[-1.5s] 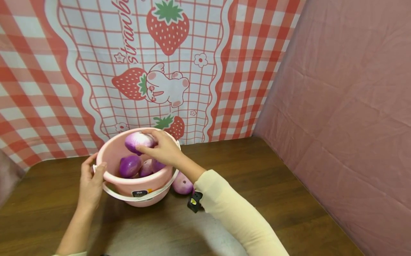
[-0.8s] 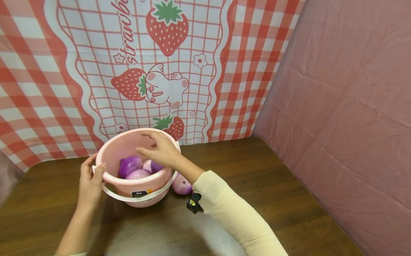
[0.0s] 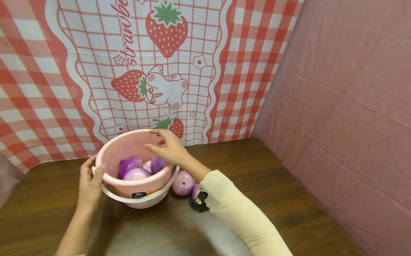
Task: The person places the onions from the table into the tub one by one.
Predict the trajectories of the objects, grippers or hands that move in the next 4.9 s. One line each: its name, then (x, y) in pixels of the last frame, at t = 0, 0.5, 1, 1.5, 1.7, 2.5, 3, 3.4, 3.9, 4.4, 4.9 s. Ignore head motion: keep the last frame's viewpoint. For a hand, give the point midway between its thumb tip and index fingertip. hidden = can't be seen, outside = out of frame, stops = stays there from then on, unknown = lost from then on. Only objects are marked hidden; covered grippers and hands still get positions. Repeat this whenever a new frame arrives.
purple onion: (197, 193) (197, 193) (197, 193) (197, 193) (197, 193) (197, 193) (204, 195) (203, 194) (203, 190) (208, 176) (210, 169)
right hand: (152, 138) (165, 134) (179, 137) (190, 151) (193, 156) (202, 180) (204, 189) (203, 190) (206, 185) (210, 172) (211, 164)

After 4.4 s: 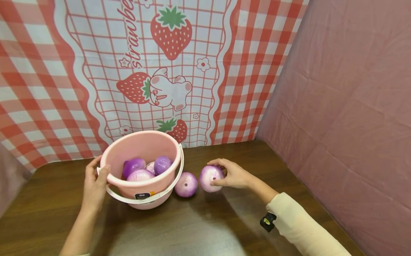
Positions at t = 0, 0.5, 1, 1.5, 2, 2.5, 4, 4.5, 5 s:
purple onion: (211, 178) (213, 171) (210, 165) (205, 160) (200, 155) (194, 151) (178, 140) (172, 139) (163, 141)
right hand: (213, 174) (214, 165) (212, 160) (208, 154) (202, 149) (196, 145) (181, 134) (174, 133) (166, 135)

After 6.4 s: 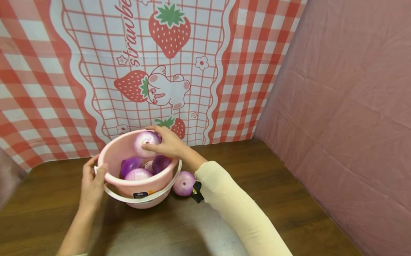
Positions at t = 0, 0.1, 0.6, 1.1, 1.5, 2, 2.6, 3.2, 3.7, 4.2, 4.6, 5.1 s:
purple onion: (147, 144) (144, 154) stops
right hand: (149, 137) (149, 136) (154, 134) (164, 131) (172, 131) (180, 133) (186, 140) (190, 148) (192, 160) (189, 172) (189, 176) (189, 177)

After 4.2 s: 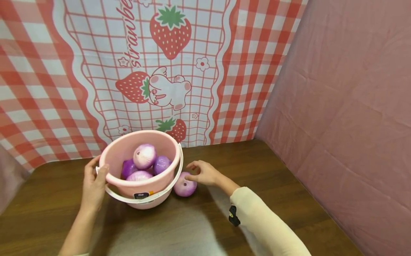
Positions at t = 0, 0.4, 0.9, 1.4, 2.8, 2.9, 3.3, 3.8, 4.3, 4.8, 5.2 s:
purple onion: (186, 184) (185, 184) (185, 184) (189, 183) (201, 160) (201, 159) (200, 153) (198, 147) (195, 143) (189, 139) (183, 137)
right hand: (190, 172) (190, 177) (190, 177) (194, 175) (206, 153) (206, 153) (206, 147) (204, 141) (202, 136) (196, 131) (191, 129)

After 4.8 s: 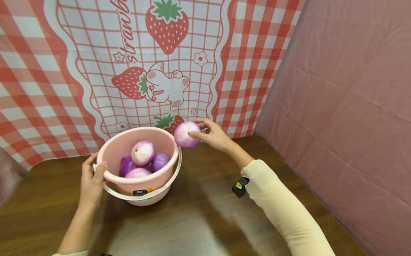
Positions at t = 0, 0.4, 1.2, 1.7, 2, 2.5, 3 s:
purple onion: (187, 135) (182, 133) (168, 136) (158, 137) (151, 140) (140, 149) (123, 161)
right hand: (195, 127) (189, 126) (177, 128) (166, 129) (159, 131) (149, 138) (151, 139)

